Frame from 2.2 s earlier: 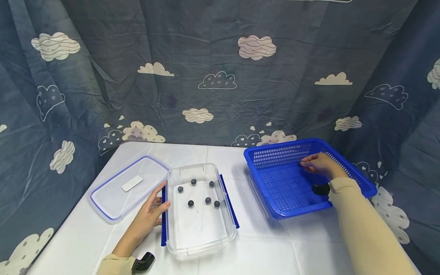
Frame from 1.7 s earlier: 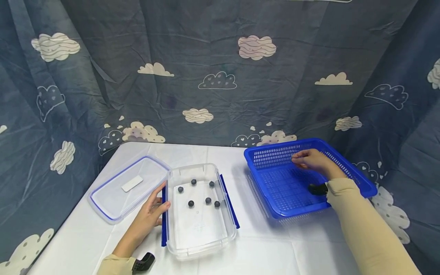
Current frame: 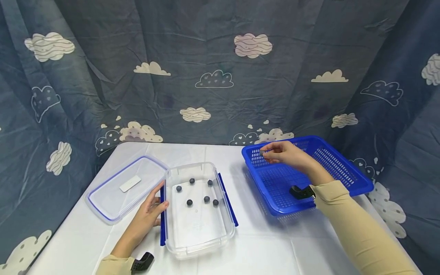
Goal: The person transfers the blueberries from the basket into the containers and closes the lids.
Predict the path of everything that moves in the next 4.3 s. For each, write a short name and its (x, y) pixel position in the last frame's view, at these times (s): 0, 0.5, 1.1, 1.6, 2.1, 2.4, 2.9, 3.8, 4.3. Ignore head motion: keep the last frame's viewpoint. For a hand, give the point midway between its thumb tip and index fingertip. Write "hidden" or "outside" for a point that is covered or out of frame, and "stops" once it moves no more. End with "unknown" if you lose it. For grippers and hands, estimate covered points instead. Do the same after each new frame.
blueberry: (261, 153) (243, 159) (229, 171) (208, 178) (194, 180) (175, 205) stops
right hand: (268, 153) (251, 158) (234, 169) (218, 175) (206, 179) (204, 179) (207, 179) (224, 167) (250, 154)

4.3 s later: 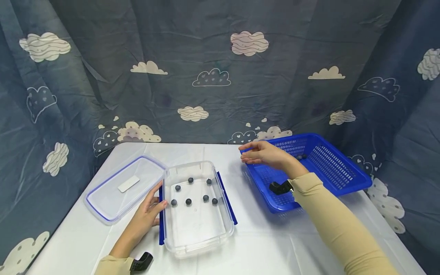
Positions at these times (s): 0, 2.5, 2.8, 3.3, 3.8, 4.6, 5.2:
blueberry: hidden hidden hidden (289, 155) (282, 151) (260, 149) (242, 157)
right hand: (248, 152) (300, 159) (297, 158) (295, 155) (286, 149) (267, 148) (249, 157)

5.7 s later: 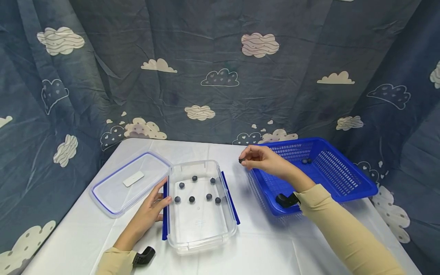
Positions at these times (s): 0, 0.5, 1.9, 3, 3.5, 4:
blueberry: (241, 160) (227, 163) (199, 184) stops
right hand: (246, 162) (234, 165) (213, 173) (225, 164) (240, 156) (261, 149)

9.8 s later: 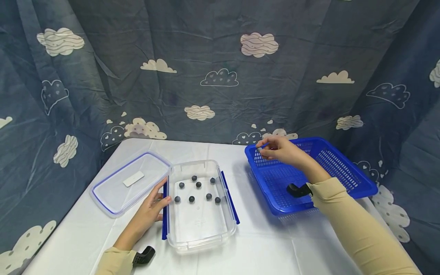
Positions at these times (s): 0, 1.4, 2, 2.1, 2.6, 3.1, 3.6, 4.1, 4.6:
blueberry: (259, 150) (208, 178) (192, 183) (191, 184) (180, 189) stops
right hand: (264, 150) (214, 178) (201, 184) (199, 184) (196, 181) (203, 175) (214, 164) (244, 147) (274, 141)

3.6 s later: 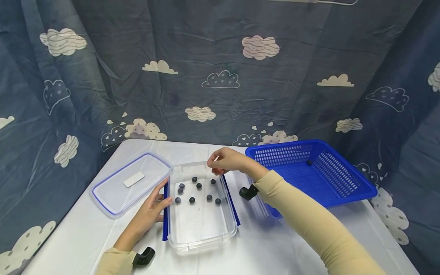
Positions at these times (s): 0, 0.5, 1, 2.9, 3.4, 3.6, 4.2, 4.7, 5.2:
blueberry: (309, 163) hidden hidden hidden hidden hidden (300, 163) (295, 158) (292, 155)
right hand: (215, 165) (245, 148) (274, 142) unknown

